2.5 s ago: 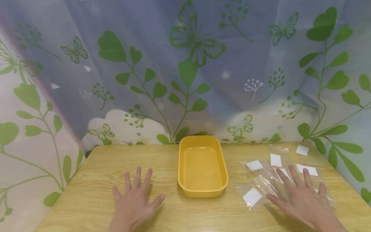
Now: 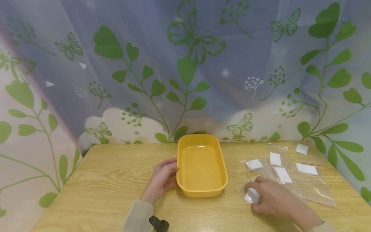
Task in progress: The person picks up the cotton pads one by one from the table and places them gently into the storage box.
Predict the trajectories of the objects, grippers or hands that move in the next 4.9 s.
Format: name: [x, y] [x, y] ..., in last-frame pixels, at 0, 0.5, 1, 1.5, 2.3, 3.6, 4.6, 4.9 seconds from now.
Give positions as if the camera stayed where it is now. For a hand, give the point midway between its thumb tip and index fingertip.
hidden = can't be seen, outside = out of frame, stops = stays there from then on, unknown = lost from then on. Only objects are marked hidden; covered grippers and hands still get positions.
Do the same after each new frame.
small clear bag with cotton pad: [251, 195] [250, 195] [250, 194] [249, 192] [245, 171] [198, 165] [198, 177] [198, 177]
right hand: [245, 195] [246, 194] [249, 189] [250, 185] [247, 166] [207, 153] [236, 150] [246, 152]

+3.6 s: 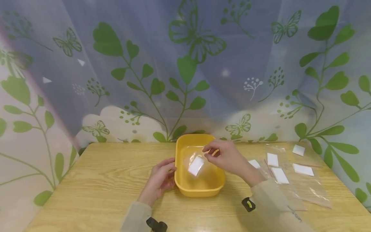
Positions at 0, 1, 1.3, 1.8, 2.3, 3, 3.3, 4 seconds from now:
small clear bag with cotton pad: [197, 165] [195, 178] stops
small clear bag with cotton pad: [254, 164] [254, 164] [254, 164] [254, 164] [249, 165] [247, 157] [243, 154] [241, 158]
right hand: [205, 153] [235, 151] [244, 152] [248, 161] [246, 165] [248, 158] [246, 152] [242, 152]

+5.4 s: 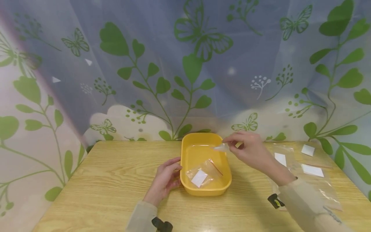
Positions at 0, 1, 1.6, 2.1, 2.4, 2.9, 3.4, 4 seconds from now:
small clear bag with cotton pad: [221, 148] [208, 174] stops
large clear bag with cotton pad: [290, 197] [290, 197] [290, 197] [290, 197] [290, 197] [290, 197] [290, 197] [285, 178]
right hand: [225, 143] [211, 151] [220, 149] [233, 151] [240, 155] [253, 157] [266, 160] [273, 172]

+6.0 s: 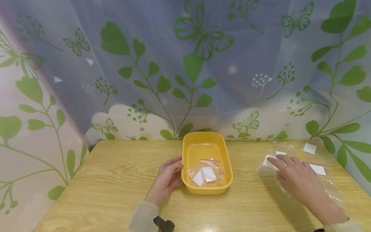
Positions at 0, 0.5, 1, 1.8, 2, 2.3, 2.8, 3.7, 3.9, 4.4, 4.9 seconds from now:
large clear bag with cotton pad: [271, 164] [263, 158] [252, 149] [228, 145] [223, 144] [215, 143] [208, 145] [206, 145] [206, 144] [204, 163] [204, 163]
right hand: [269, 163] [261, 159] [250, 150] [227, 145] [221, 144] [214, 144] [208, 144] [205, 142] [205, 141] [204, 143] [212, 143]

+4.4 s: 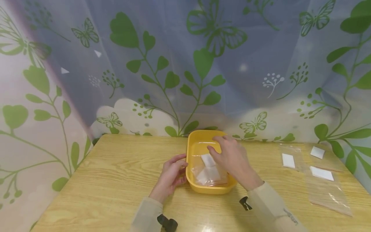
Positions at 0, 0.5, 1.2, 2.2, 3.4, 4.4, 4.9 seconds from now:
right hand: [210, 142] [218, 142] [238, 147] [269, 153] [298, 166] unknown

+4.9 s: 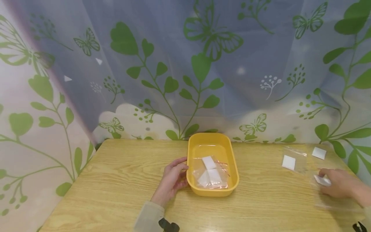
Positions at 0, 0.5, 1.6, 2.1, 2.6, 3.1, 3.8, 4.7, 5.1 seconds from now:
large clear bag with cotton pad: hidden [323, 181] [309, 168] [298, 161] [282, 159] [269, 155] [244, 149] [219, 148] [209, 147]

